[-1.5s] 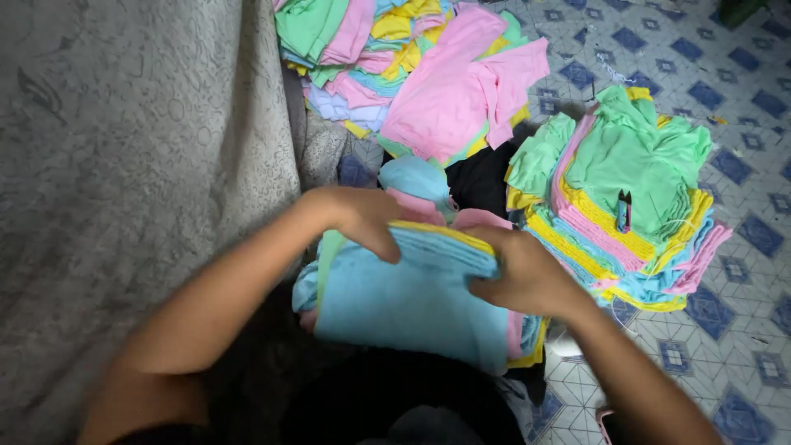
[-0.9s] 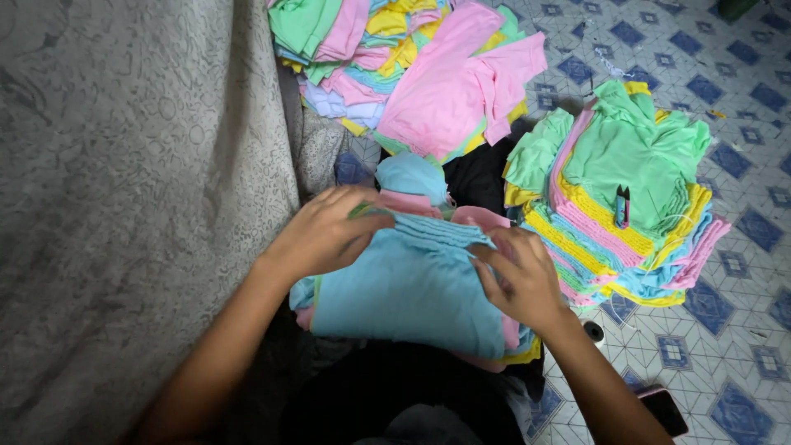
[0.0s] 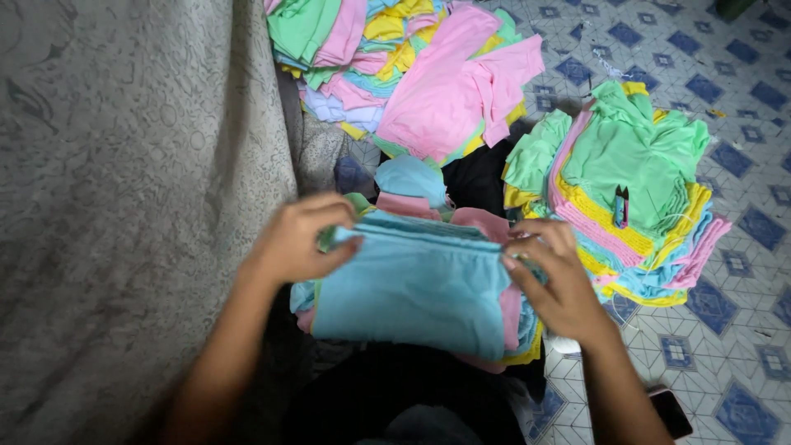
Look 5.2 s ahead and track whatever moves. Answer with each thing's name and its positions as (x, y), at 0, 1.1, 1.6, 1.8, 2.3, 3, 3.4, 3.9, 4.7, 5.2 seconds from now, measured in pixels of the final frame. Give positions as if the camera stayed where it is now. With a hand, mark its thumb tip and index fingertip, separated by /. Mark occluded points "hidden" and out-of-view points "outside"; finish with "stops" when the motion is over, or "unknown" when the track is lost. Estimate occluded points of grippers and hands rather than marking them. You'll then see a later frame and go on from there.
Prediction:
left hand: (362, 243)/(346, 234) (454, 288)/(475, 275) (455, 284)/(479, 252) (463, 285)/(485, 253) (455, 286)/(481, 258) (431, 285)/(453, 251) (448, 285)/(470, 252) (449, 288)/(476, 256) (424, 297)/(452, 257) (433, 292)/(458, 251)
right hand: (506, 263)/(504, 257) (490, 268)/(492, 246) (485, 261)/(494, 250) (476, 277)/(484, 265) (468, 285)/(475, 271) (469, 244)/(472, 230) (464, 265)/(467, 254) (462, 286)/(465, 269) (472, 243)/(484, 259) (471, 249)/(476, 240)

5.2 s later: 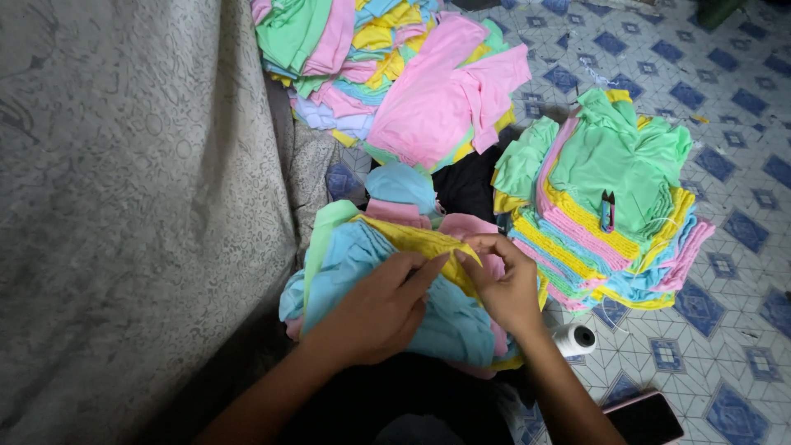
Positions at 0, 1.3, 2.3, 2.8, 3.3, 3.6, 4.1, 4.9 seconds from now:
left hand: (422, 297)/(446, 255) (396, 304)/(431, 269) (413, 300)/(433, 271) (410, 293)/(430, 263) (413, 286)/(434, 263) (410, 284)/(434, 259) (409, 299)/(442, 275) (410, 289)/(442, 258)
right hand: (460, 254)/(465, 244) (470, 257)/(462, 237) (468, 263)/(475, 256) (431, 282)/(424, 273) (435, 285)/(428, 272) (437, 293)/(430, 272) (447, 297)/(444, 278) (444, 247)/(447, 240)

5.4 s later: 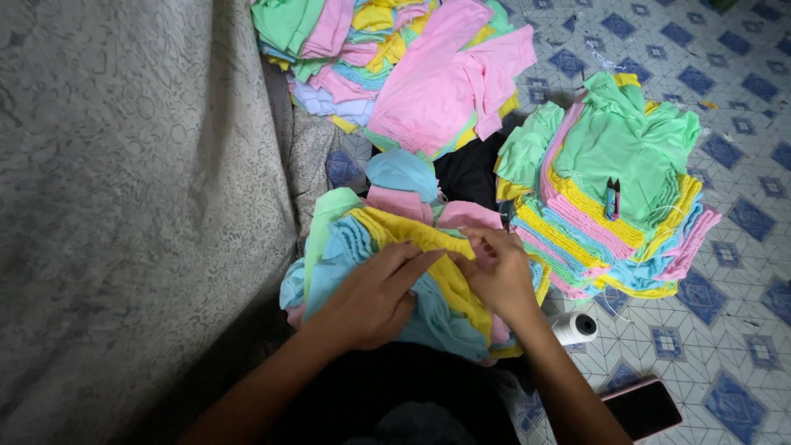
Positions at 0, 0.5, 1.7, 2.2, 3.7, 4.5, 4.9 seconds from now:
left hand: (416, 280)/(443, 248) (428, 279)/(452, 245) (410, 286)/(439, 250) (421, 286)/(446, 247) (401, 286)/(437, 246) (405, 279)/(447, 244) (392, 292)/(434, 252)
right hand: (453, 257)/(462, 233) (464, 260)/(483, 222) (458, 237)/(451, 242) (460, 241)/(466, 233) (447, 235)/(455, 223) (461, 264)/(439, 270) (448, 236)/(441, 230)

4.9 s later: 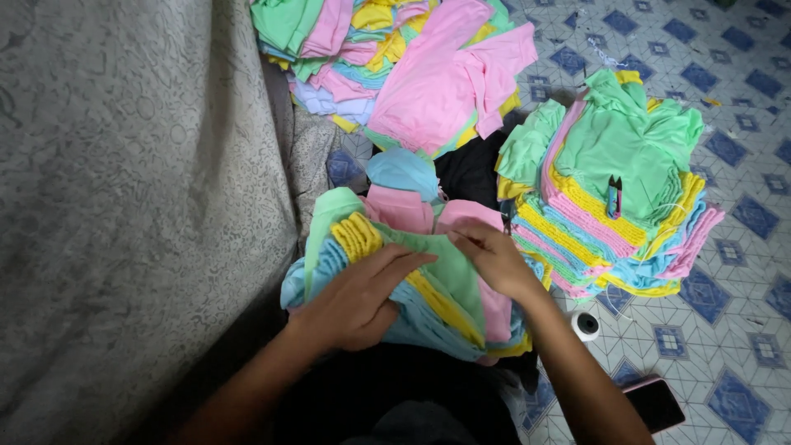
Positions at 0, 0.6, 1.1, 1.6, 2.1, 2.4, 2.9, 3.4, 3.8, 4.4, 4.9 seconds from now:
left hand: (392, 290)/(434, 250) (396, 285)/(436, 243) (404, 285)/(440, 246) (408, 285)/(454, 244) (385, 304)/(426, 261) (384, 301)/(421, 259) (401, 291)/(434, 249) (403, 290)/(447, 246) (402, 299)/(442, 256) (389, 305)/(430, 258) (405, 301)/(441, 252)
right hand: (448, 235)/(441, 229) (461, 250)/(463, 235) (441, 266)/(456, 215) (496, 253)/(471, 215) (454, 249)/(449, 244) (454, 245)/(450, 228) (435, 270)/(457, 210) (482, 260)/(461, 223) (434, 253)/(427, 240) (451, 258)/(439, 241) (446, 275)/(452, 229)

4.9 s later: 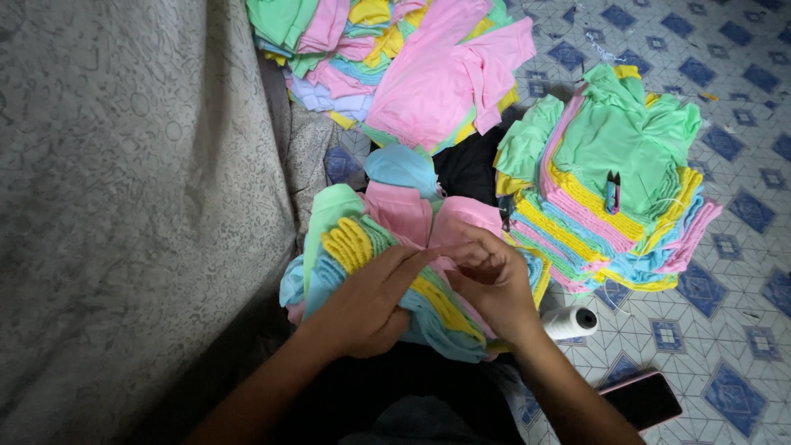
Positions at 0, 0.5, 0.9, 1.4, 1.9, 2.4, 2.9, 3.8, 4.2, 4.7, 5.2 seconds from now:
left hand: (403, 299)/(439, 249) (391, 295)/(431, 247) (389, 294)/(430, 248) (389, 290)/(428, 244) (385, 278)/(422, 239) (400, 286)/(447, 244) (395, 289)/(454, 246) (433, 296)/(452, 231) (429, 294)/(450, 229) (431, 295)/(447, 232) (430, 303)/(447, 236)
right hand: (444, 272)/(450, 226) (453, 263)/(475, 222) (438, 277)/(457, 228) (440, 264)/(449, 235) (422, 266)/(448, 234) (503, 238)/(460, 221) (651, 200)/(654, 200) (622, 247)/(615, 252) (437, 350)/(442, 358) (432, 343)/(440, 356) (435, 337)/(437, 347)

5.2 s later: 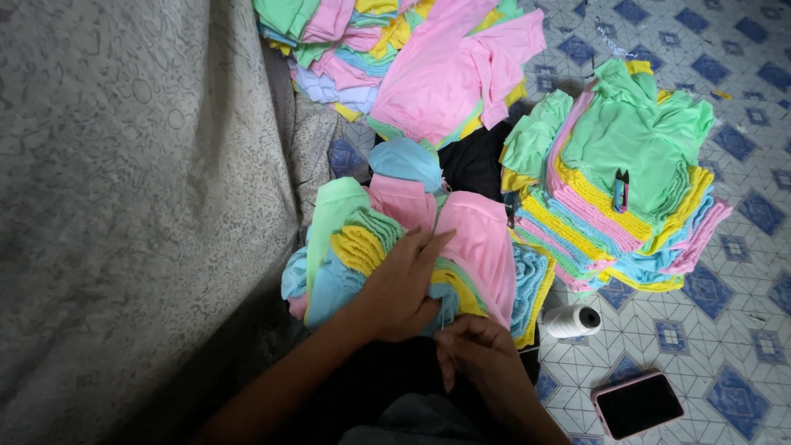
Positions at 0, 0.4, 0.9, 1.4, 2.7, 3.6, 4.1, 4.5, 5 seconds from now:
needle with white thread: (442, 318) (440, 310) (433, 327) hidden (442, 285) (481, 241) (470, 256) (460, 270) (531, 236)
left hand: (434, 301)/(453, 233) (429, 304)/(447, 242) (419, 312)/(451, 246) (424, 319)/(453, 259) (429, 305)/(445, 265) (416, 298)/(429, 264) (437, 285)/(450, 251) (430, 282)/(445, 249) (426, 305)/(445, 270)
right hand: (439, 335)/(440, 344) (439, 317)/(445, 323) (440, 342)/(435, 338) (443, 328)/(439, 325) (442, 296)/(448, 280) (532, 231)/(537, 224) (454, 255)/(455, 261) (438, 267)/(441, 270) (598, 211)/(590, 226)

